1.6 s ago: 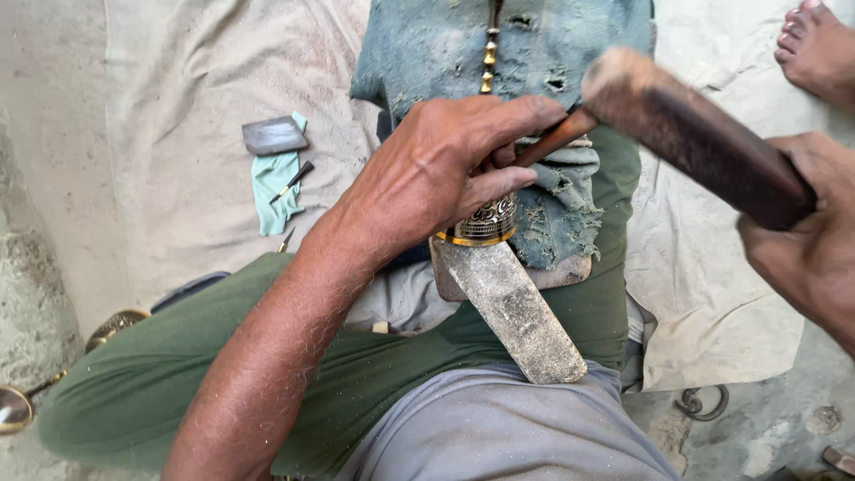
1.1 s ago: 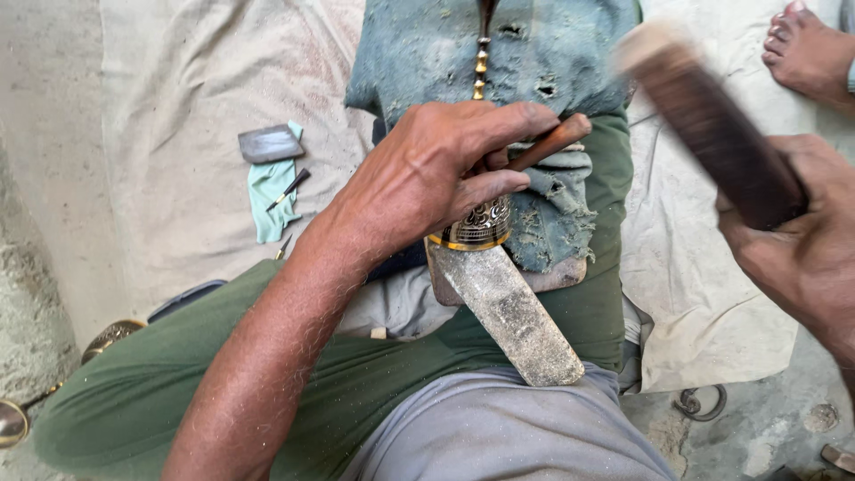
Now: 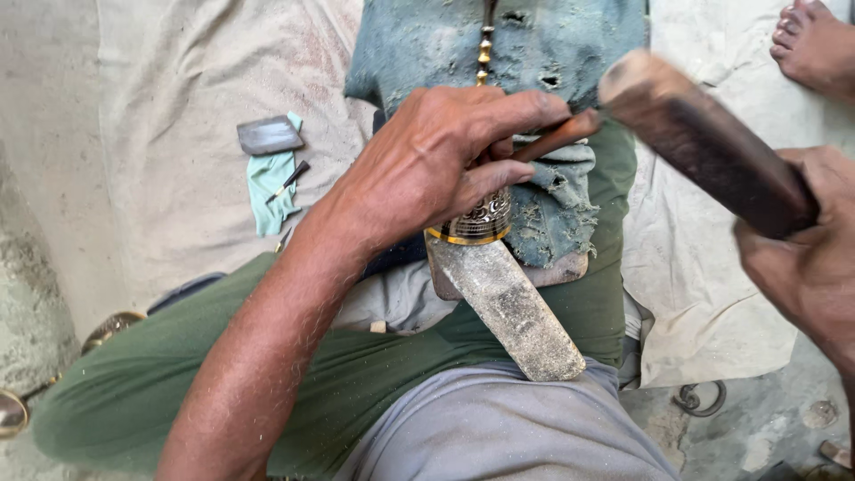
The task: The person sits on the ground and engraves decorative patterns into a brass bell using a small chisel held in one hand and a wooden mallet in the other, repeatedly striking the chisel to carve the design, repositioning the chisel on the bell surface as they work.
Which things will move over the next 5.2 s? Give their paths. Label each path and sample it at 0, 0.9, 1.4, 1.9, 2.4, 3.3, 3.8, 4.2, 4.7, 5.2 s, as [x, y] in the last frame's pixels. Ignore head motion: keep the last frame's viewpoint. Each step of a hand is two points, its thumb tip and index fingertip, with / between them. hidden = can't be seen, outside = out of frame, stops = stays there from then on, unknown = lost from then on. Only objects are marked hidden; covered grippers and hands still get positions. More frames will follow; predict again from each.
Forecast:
dark wooden mallet stick: [711, 147] [675, 134] [541, 128] [684, 162] [698, 146] [628, 162] [750, 158] [675, 184] [778, 212] [786, 271]
small chisel with reddish-brown handle: [548, 142] [532, 126] [417, 187] [475, 169] [520, 160] [499, 163] [528, 164] [531, 167] [539, 173] [547, 175]
left hand: [531, 180]/[564, 108] [516, 169]/[542, 97] [427, 219]/[418, 171] [487, 203]/[483, 140] [502, 188]/[518, 134] [491, 194]/[497, 138] [508, 194]/[530, 138] [510, 200]/[538, 136] [517, 204]/[552, 138] [527, 209]/[569, 143]
right hand: [730, 207]/[763, 181] [694, 219]/[713, 185] [532, 233]/[512, 177] [618, 238]/[650, 180] [670, 243]/[709, 186] [656, 257]/[675, 218] [680, 262]/[702, 233] [676, 272]/[707, 263] [676, 280]/[695, 269] [680, 275]/[700, 285]

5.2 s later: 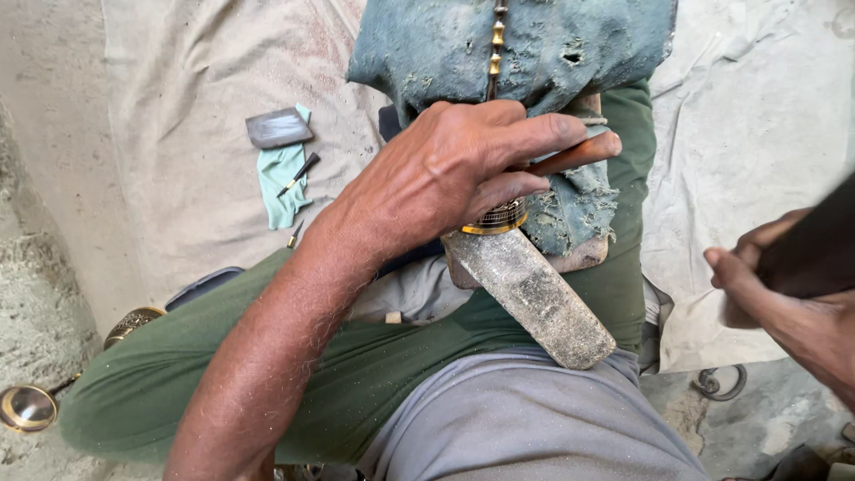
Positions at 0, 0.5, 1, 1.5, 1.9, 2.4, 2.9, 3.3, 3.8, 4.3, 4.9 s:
dark wooden mallet stick: [815, 251] [773, 211] [815, 219] [819, 274] [747, 198] [803, 221] [798, 226] [794, 230] [797, 172] hidden hidden
small chisel with reddish-brown handle: [568, 158] [570, 162] [566, 163] [573, 160] [552, 139] [526, 137] [546, 169] [535, 126] [547, 144] [545, 141] [366, 173]
left hand: [546, 194]/[592, 123] [549, 194]/[598, 126] [545, 196]/[601, 132] [546, 193]/[597, 129] [526, 177]/[548, 104] [517, 183]/[527, 120] [525, 187]/[552, 142] [524, 171]/[538, 98] [530, 178]/[541, 121] [528, 183]/[547, 121] [368, 165]/[381, 169]
right hand: [702, 258]/[723, 268] [714, 273]/[741, 269] [702, 267]/[731, 273] [715, 263]/[742, 258] [659, 257]/[678, 247] [736, 241]/[771, 203] [787, 195]/[807, 207] [755, 204]/[790, 183] [753, 186]/[771, 168] [748, 173]/[765, 147] [588, 238]/[603, 219]

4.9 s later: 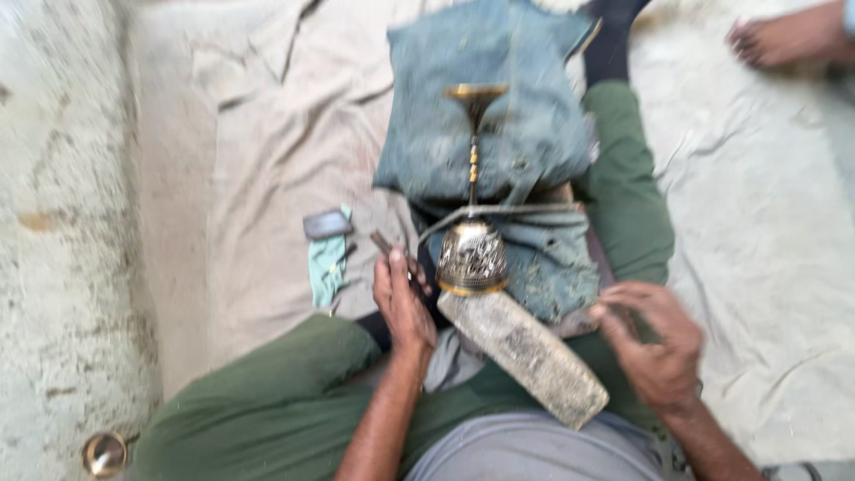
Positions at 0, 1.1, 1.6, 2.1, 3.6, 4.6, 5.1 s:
dark wooden mallet stick: hidden hidden [606, 298] [693, 350] [696, 299] [717, 284] [722, 275]
small chisel with reddish-brown handle: [394, 258] [392, 249] [335, 283] [489, 443] [514, 252] [533, 249] [525, 242]
engraved black and brass bell-shaped goblet: [472, 254] [462, 251] [485, 282] stops
left hand: [395, 251]/[407, 255] [392, 240]/[406, 243] [333, 281]/[345, 275] [493, 462]/[503, 443] [500, 281]/[521, 231] [508, 279]/[536, 228] [505, 271]/[528, 225]
right hand: [595, 312]/[606, 294] [426, 261]/[418, 199] [610, 347]/[609, 314] [693, 366]/[714, 349] [639, 346]/[657, 322] [713, 356]/[697, 335] [720, 346]/[702, 331]

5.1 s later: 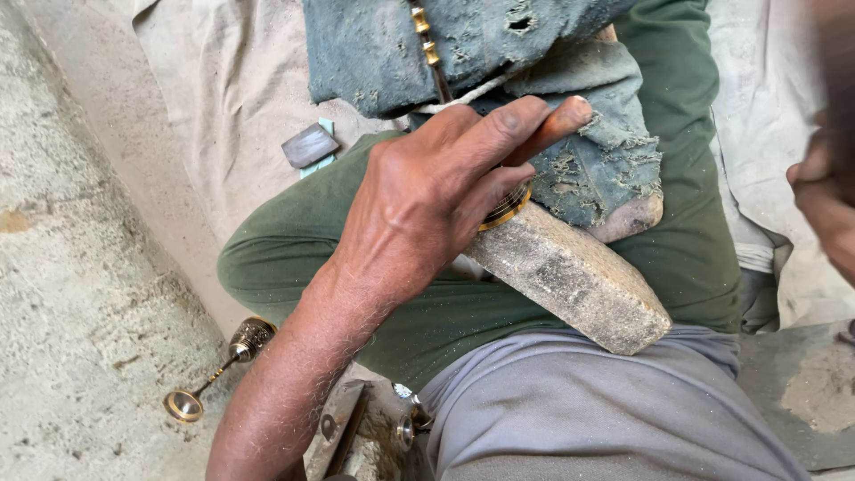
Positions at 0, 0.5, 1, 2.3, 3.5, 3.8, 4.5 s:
dark wooden mallet stick: [839, 94] hidden hidden outside outside outside outside
small chisel with reddish-brown handle: [548, 134] [547, 135] [552, 132] [575, 135] [561, 142] [584, 153] [509, 106]
left hand: [525, 176]/[548, 109] [529, 176]/[550, 111] [532, 172]/[539, 105] [553, 172]/[555, 107] [540, 177]/[561, 103] [551, 182]/[592, 121] [511, 151]/[493, 88]
right hand: [821, 190]/[797, 175] [853, 178]/[814, 181] outside outside outside outside [772, 212]/[805, 148]

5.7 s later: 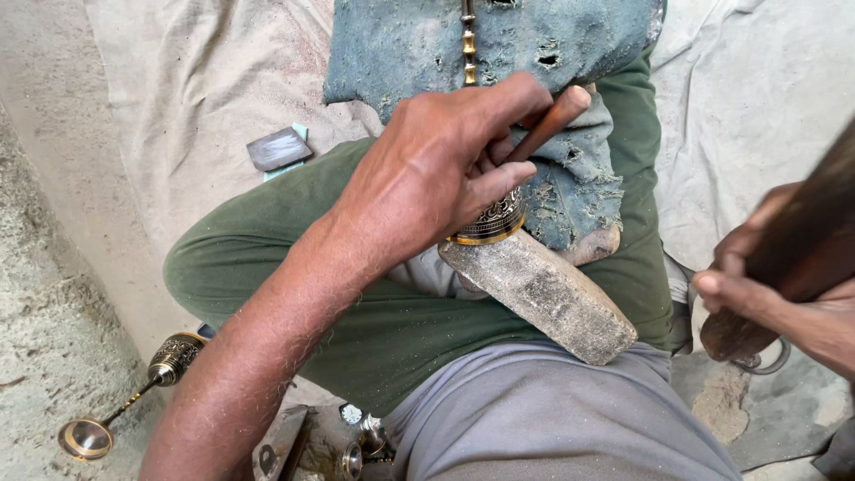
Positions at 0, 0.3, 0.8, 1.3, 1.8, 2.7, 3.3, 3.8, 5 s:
dark wooden mallet stick: [802, 247] [734, 158] [806, 164] [814, 183] [721, 199] [784, 239] [804, 306] [802, 258] [790, 146]
small chisel with reddish-brown handle: [545, 128] [533, 128] [550, 138] [560, 147] [566, 157] [569, 176] [567, 180] [569, 186] [553, 143]
left hand: [525, 180]/[538, 112] [524, 181]/[526, 126] [527, 183]/[548, 108] [530, 193]/[567, 118] [535, 201]/[577, 130] [533, 201]/[588, 144] [528, 196]/[582, 150] [524, 196]/[588, 168] [536, 192]/[585, 117]
right hand: [703, 266]/[727, 244] [697, 264]/[727, 245] [721, 256]/[750, 248] [726, 256]/[765, 263] [724, 287]/[759, 272] [712, 286]/[744, 284] [724, 282]/[743, 292] [706, 302]/[734, 296] [699, 228]/[719, 222]

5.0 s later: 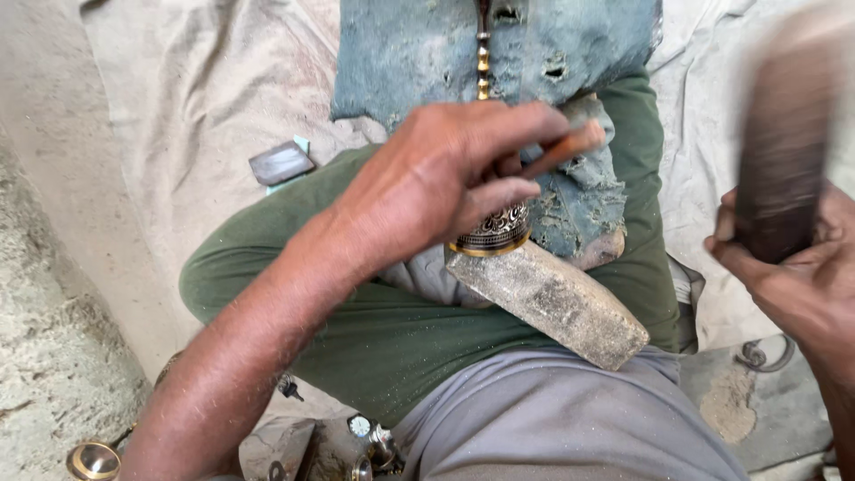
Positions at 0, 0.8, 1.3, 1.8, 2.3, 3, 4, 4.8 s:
dark wooden mallet stick: [788, 147] [691, 177] [622, 161] [622, 161] [616, 210] [704, 202] [703, 174] [657, 180]
small chisel with reddish-brown handle: [557, 152] [545, 178] [373, 189] [419, 262] [387, 245] [506, 146] [543, 158] [554, 167]
engraved black and brass bell-shaped goblet: [489, 219] [489, 219] [489, 219] [475, 204] [507, 217] stops
left hand: [541, 201]/[588, 127] [514, 211]/[563, 155] [405, 186]/[373, 158] [431, 254]/[429, 235] [412, 246]/[397, 215] [505, 193]/[516, 119] [519, 203]/[580, 131] [530, 201]/[569, 141]
right hand: [700, 229]/[720, 223] [749, 242]/[751, 221] [564, 234]/[585, 177] [491, 222]/[441, 141] [610, 280]/[640, 218] [625, 255]/[644, 251] [651, 233]/[657, 208] [654, 251]/[665, 236]

